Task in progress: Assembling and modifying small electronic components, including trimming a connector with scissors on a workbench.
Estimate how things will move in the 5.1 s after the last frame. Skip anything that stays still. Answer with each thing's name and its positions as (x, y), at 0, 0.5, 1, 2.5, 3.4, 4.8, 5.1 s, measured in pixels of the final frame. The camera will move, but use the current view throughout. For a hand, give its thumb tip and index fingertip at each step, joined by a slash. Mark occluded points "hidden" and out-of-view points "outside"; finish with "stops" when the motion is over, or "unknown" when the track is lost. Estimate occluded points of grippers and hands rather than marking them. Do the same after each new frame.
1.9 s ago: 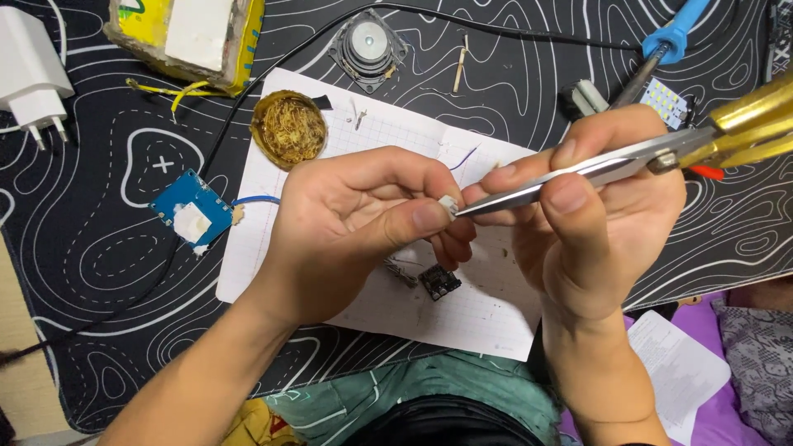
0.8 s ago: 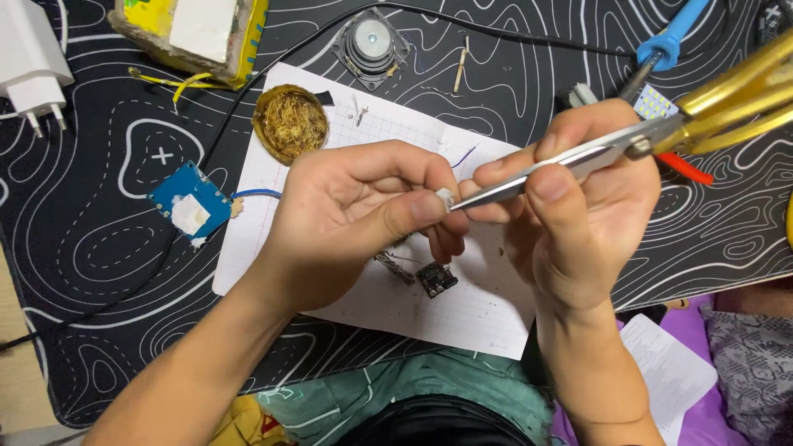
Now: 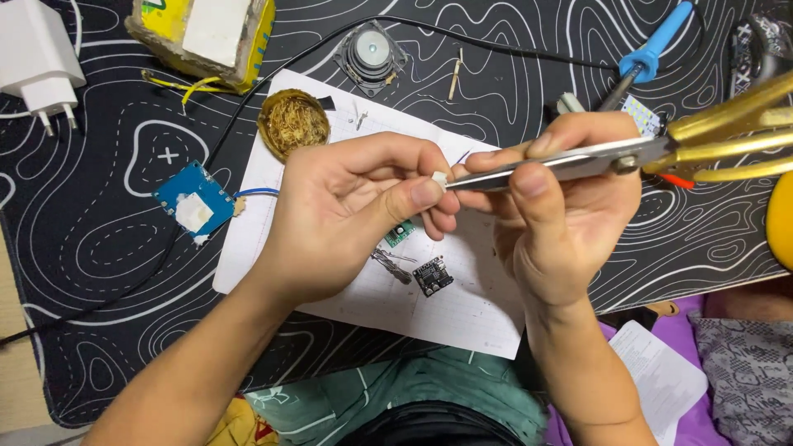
gold-handled scissors: (644, 154) (644, 136) (639, 137) (668, 193) (678, 169) (745, 162) (776, 170)
small white connector: (440, 180) (449, 199) (449, 198) (443, 194) (457, 213) (436, 160) (447, 139)
left hand: (439, 190)/(449, 187) (445, 205)/(454, 202) (447, 205)/(456, 203) (441, 203)/(454, 202) (452, 221)/(463, 211) (436, 176)/(434, 147) (439, 164)/(441, 134)
right hand: (528, 161)/(543, 145) (549, 163)/(546, 146) (543, 166)/(544, 150) (543, 195)/(569, 173) (586, 197)/(586, 173) (610, 169)/(619, 147) (617, 163)/(680, 137)

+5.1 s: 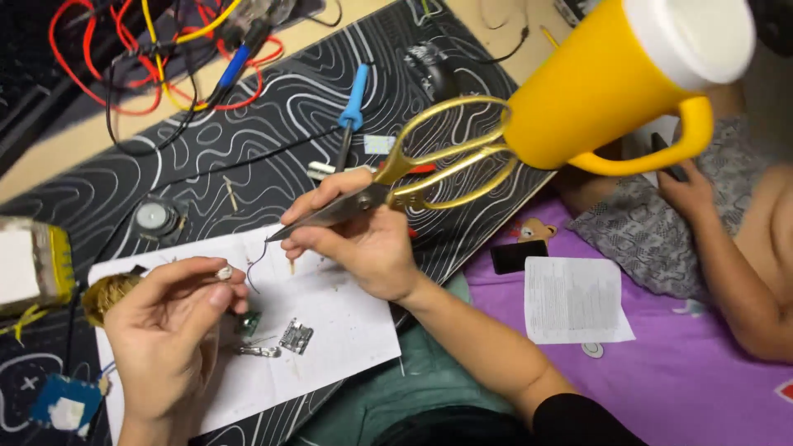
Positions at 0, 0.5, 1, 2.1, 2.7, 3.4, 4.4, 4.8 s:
gold-handled scissors: (385, 188) (432, 251) (445, 343) (393, 364) (389, 370) (384, 391) (397, 387) (402, 389)
small white connector: (226, 271) (265, 243) (282, 245) (286, 258) (268, 268) (271, 297) (253, 297) (246, 308)
left hand: (228, 291)/(221, 270) (268, 251)/(263, 231) (275, 254)/(281, 234) (291, 268)/(274, 248) (271, 271)/(259, 260) (258, 301)/(260, 281) (257, 308)/(239, 289) (243, 324)/(236, 296)
right hand: (300, 238)/(322, 205) (325, 251)/(336, 225) (372, 295)/(369, 272) (337, 313)/(343, 299) (336, 333)/(339, 306) (329, 353)/(342, 338) (341, 333)/(349, 293) (356, 337)/(352, 301)

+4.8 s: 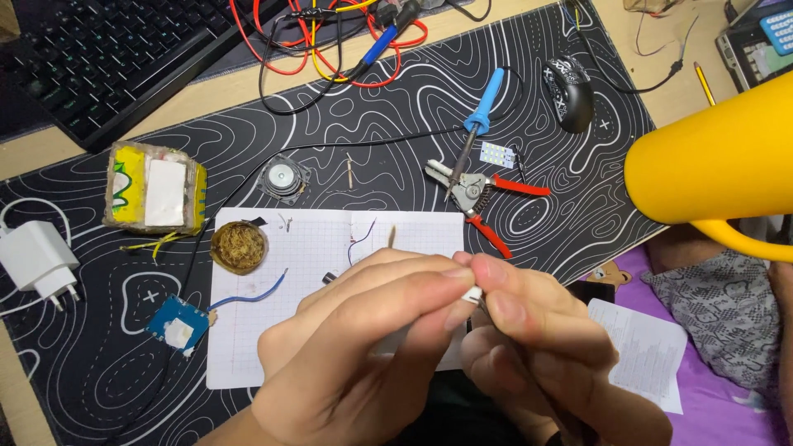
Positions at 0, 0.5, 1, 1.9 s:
gold-handled scissors: (558, 411) (654, 261) (654, 278) (574, 188)
small white connector: (472, 295) (454, 279) (468, 263) (278, 221)
left hand: (463, 309)/(466, 280) (470, 284)/(455, 251) (466, 272)/(458, 248) (282, 230)/(276, 217)
right hand: (503, 340)/(510, 303) (540, 252)/(521, 244) (546, 292)/(519, 259) (571, 211)/(585, 238)

